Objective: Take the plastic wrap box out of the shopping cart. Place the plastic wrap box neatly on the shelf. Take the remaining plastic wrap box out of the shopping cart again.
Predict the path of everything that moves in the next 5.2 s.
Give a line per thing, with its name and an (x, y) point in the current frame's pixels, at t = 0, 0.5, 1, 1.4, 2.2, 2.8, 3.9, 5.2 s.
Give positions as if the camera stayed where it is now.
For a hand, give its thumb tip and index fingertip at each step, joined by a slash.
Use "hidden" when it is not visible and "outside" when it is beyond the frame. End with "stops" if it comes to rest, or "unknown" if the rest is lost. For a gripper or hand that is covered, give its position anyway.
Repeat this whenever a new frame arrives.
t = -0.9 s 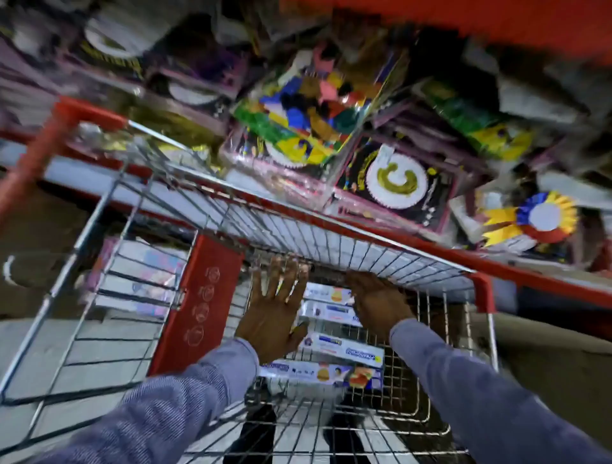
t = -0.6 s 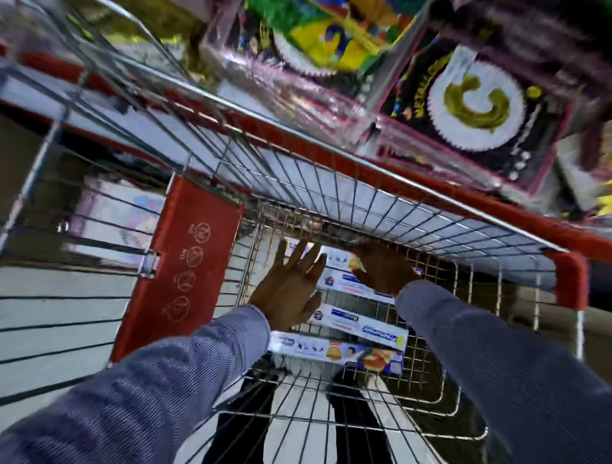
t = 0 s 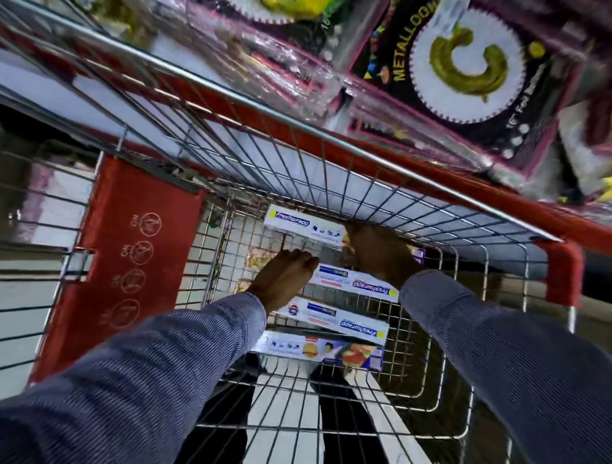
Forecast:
white Freshwrapp plastic wrap box: (338, 236) (346, 174) hidden hidden hidden hidden hidden hidden
white Freshwrapp plastic wrap box: (323, 276) (315, 304) hidden hidden hidden hidden hidden hidden
white Freshwrapp plastic wrap box: (316, 314) (316, 314) (316, 314) (316, 314) (316, 314) (316, 314) (316, 314) (335, 105)
white Freshwrapp plastic wrap box: (310, 348) (310, 348) (310, 348) (310, 348) (310, 348) (310, 348) (310, 348) (298, 300)
left hand: (288, 279)/(306, 261) (258, 335)/(303, 261) unknown
right hand: (346, 249)/(348, 224) (394, 217)/(384, 126) unknown

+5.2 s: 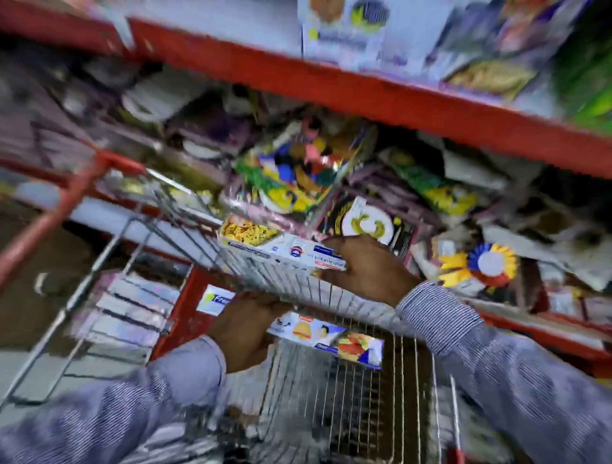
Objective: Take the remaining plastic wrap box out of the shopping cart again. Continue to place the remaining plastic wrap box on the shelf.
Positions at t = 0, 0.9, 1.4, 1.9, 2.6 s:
white Freshwrapp plastic wrap box: (301, 254) outside outside outside outside
white Freshwrapp plastic wrap box: (291, 327) outside outside outside outside
left hand: (264, 347)/(287, 313) (381, 6)/outside outside outside outside
right hand: (314, 273)/(318, 251) outside outside outside outside

